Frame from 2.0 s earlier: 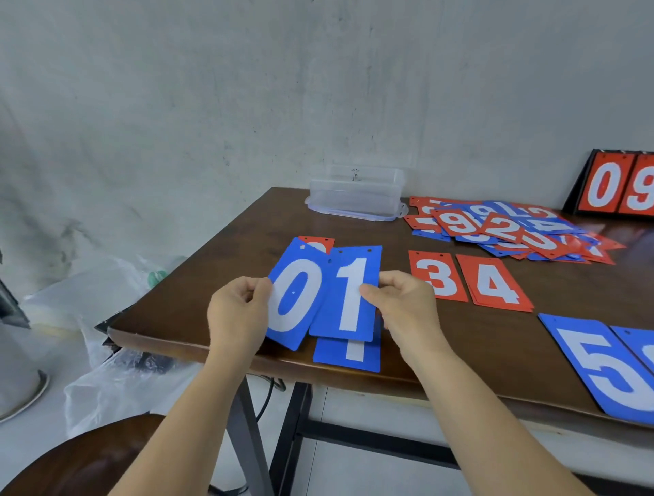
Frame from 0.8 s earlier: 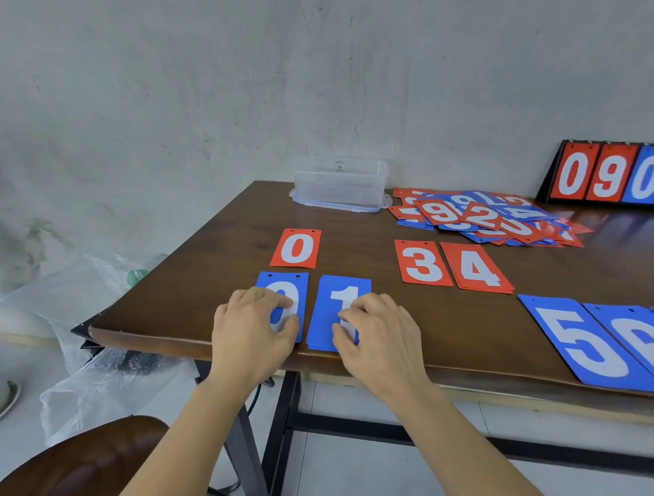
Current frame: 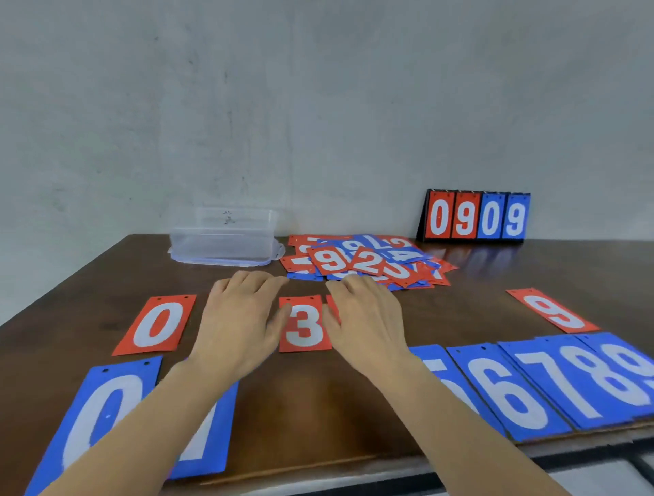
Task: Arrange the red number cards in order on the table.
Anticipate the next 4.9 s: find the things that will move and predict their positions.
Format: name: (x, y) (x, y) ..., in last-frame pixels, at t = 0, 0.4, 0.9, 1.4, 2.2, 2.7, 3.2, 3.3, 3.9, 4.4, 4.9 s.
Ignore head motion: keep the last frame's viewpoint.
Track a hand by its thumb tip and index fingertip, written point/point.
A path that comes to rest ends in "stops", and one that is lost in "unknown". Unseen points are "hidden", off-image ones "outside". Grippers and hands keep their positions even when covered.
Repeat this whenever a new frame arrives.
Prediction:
red 2 card: (366, 263) (366, 263) (368, 258) (367, 253) (359, 248) (364, 240) (285, 265) (258, 283) (254, 316) (261, 321) (258, 322)
blue 4 card: (402, 256) (402, 256) (397, 256) (421, 265) (433, 260) (440, 244) (427, 263) (416, 274) (393, 325) (405, 330) (421, 343)
left hand: (284, 308)/(279, 286) (364, 269)/(357, 257) (379, 262)/(349, 242) (375, 259)/(349, 241) (356, 249)/(344, 245) (360, 252)/(355, 244) (280, 275)/(278, 270) (255, 291)/(245, 283) (246, 317)/(230, 307) (271, 310)/(252, 294) (312, 330)/(307, 309)
right hand: (319, 293)/(325, 266) (413, 260)/(414, 256) (384, 260)/(406, 250) (432, 274)/(417, 270) (438, 259)/(440, 258) (445, 245)/(444, 246) (432, 264)/(434, 262) (419, 273)/(424, 271) (399, 318)/(401, 316) (413, 321)/(418, 322) (428, 334)/(431, 333)

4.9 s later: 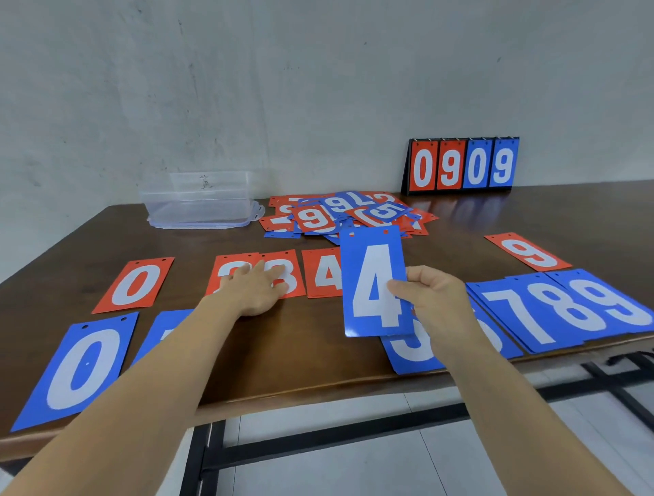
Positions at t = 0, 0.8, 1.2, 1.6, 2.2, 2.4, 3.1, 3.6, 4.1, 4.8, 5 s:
blue 1 card: (163, 332) (163, 332) (163, 332) (163, 332) (152, 354) (157, 356) stops
blue 4 card: (375, 282) (337, 321) (343, 332) (314, 351) stops
left hand: (286, 282)/(283, 264) (327, 327)/(319, 290) (345, 350)/(338, 314) (301, 321)/(295, 292) (216, 347)/(197, 323) (219, 326)/(203, 303) (239, 304)/(229, 301) (169, 284)/(156, 282) (226, 260)/(208, 247) (322, 213)/(296, 222) (333, 216)/(293, 223)
right hand: (387, 276)/(392, 275) (356, 318)/(366, 310) (375, 323)/(383, 311) (366, 317)/(370, 305) (253, 339)/(264, 312) (268, 321)/(278, 298) (260, 315)/(280, 289) (266, 304)/(282, 275) (293, 273)/(309, 247) (382, 217)/(400, 218) (376, 208)/(407, 202)

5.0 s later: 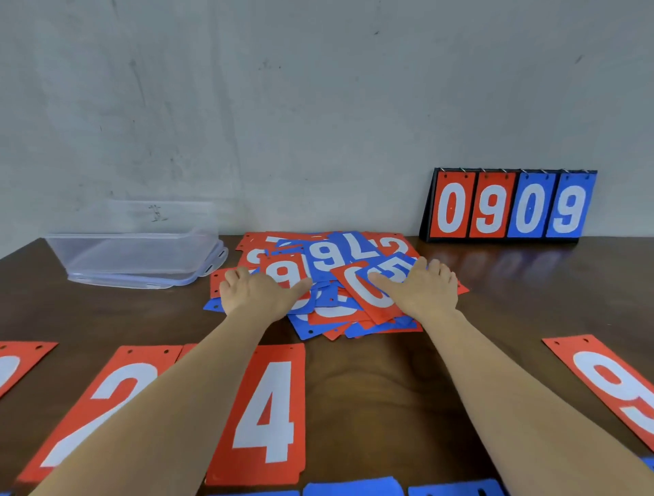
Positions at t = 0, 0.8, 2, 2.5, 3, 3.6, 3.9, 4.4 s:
red 9 card: (285, 274) (279, 275) (262, 246) (288, 241) (366, 308) (542, 463) (575, 474) outside
blue 5 card: (396, 271) (382, 285) (362, 250) (338, 237) (355, 325) outside outside outside
left hand: (308, 280)/(256, 280) (288, 291)/(258, 264) (239, 265)/(241, 252) (270, 270)/(273, 263) (307, 333)/(316, 353) outside outside outside/(315, 483)
right hand: (372, 272)/(422, 260) (374, 287)/(392, 271) (392, 266)/(389, 262) (362, 256)/(362, 260) (392, 348)/(399, 352) (575, 450)/(585, 402) (607, 464)/(618, 408) outside

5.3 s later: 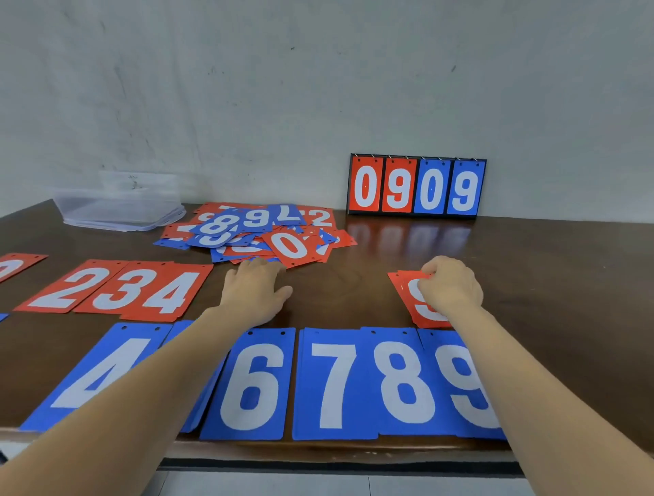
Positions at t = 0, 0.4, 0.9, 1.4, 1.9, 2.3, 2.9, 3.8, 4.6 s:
blue 8 card: (219, 224) (219, 224) (218, 223) (216, 222) (220, 185) (275, 202) (331, 223) (410, 369) (401, 379)
red 0 card: (289, 245) (289, 245) (289, 243) (291, 235) (280, 224) (283, 242) (324, 229) (288, 272) (280, 303)
left hand: (292, 285)/(283, 261) (249, 254)/(244, 238) (211, 230)/(195, 228) (208, 226)/(194, 221) (203, 202)/(201, 191) (247, 211)/(262, 221) (312, 223)/(312, 228) (276, 279)/(276, 265) (270, 310)/(265, 288)
right hand: (423, 281)/(425, 273) (301, 250)/(324, 250) (276, 255)/(317, 239) (286, 257)/(311, 229) (291, 230)/(297, 219) (297, 246)/(301, 239) (337, 226)/(338, 219) (424, 366)/(434, 350) (430, 378)/(457, 361)

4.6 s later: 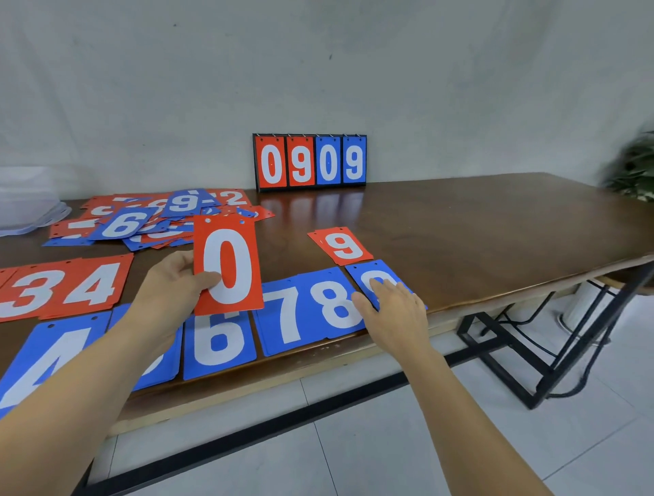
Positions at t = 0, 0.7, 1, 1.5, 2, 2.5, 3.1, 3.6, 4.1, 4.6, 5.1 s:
red 0 card: (227, 264) (223, 263) (216, 267) (145, 251) outside outside outside stops
blue 9 card: (383, 286) (398, 291) stops
blue 6 card: (124, 224) (124, 224) (124, 224) (124, 224) (124, 224) (124, 224) (124, 224) (122, 222) (124, 218) (64, 191) (22, 186)
blue 6 card: (183, 204) (183, 204) (183, 204) (183, 204) (183, 204) (183, 204) (183, 204) (179, 203) (191, 199) (151, 180) (134, 190)
left hand: (221, 268)/(210, 254) (217, 269)/(207, 256) (208, 270)/(199, 257) (126, 250)/(118, 240) outside outside outside (125, 218)/(95, 226) (126, 220)/(99, 208) (60, 190)/(54, 195) (18, 190)/(20, 188)
right hand: (356, 292)/(371, 281) (339, 299)/(343, 290) (328, 288)/(336, 282) (223, 251)/(233, 226) (102, 258)/(114, 233) (36, 264)/(64, 243) (94, 239)/(115, 229) (162, 210)/(187, 206) (177, 208)/(202, 187) (155, 179)/(156, 177) (138, 187)/(136, 168)

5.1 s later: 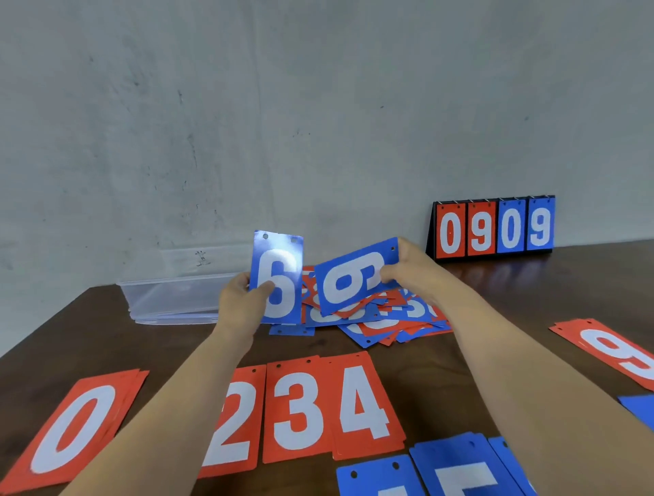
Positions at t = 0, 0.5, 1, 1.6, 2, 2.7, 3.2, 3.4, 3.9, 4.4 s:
blue 6 card: (276, 278) (279, 288) (283, 302) (299, 297) (303, 298) (307, 288) (340, 317) (377, 343) (567, 444) outside
blue 6 card: (356, 275) (311, 297) (277, 301) (290, 302) (296, 303) (295, 285) (317, 303) (347, 324) (481, 397) (523, 459)
blue 7 card: hidden hidden hidden (375, 269) (374, 266) (391, 265) (420, 283) (481, 320) outside (646, 464)
left hand: (272, 282)/(270, 279) (265, 288)/(275, 290) (276, 295)/(270, 288) (292, 292)/(285, 285) (298, 293)/(291, 286) (302, 285)/(294, 278) (329, 310)/(325, 302) (360, 336)/(359, 326) (534, 434)/(520, 410) (582, 486)/(552, 464)
right hand: (379, 277)/(375, 256) (324, 271)/(338, 274) (346, 271)/(349, 271) (362, 282)/(393, 264) (376, 275)/(392, 285) (411, 265)/(398, 260) (456, 279)/(461, 248) (517, 306)/(520, 266) outside/(647, 362) (652, 417)/(630, 371)

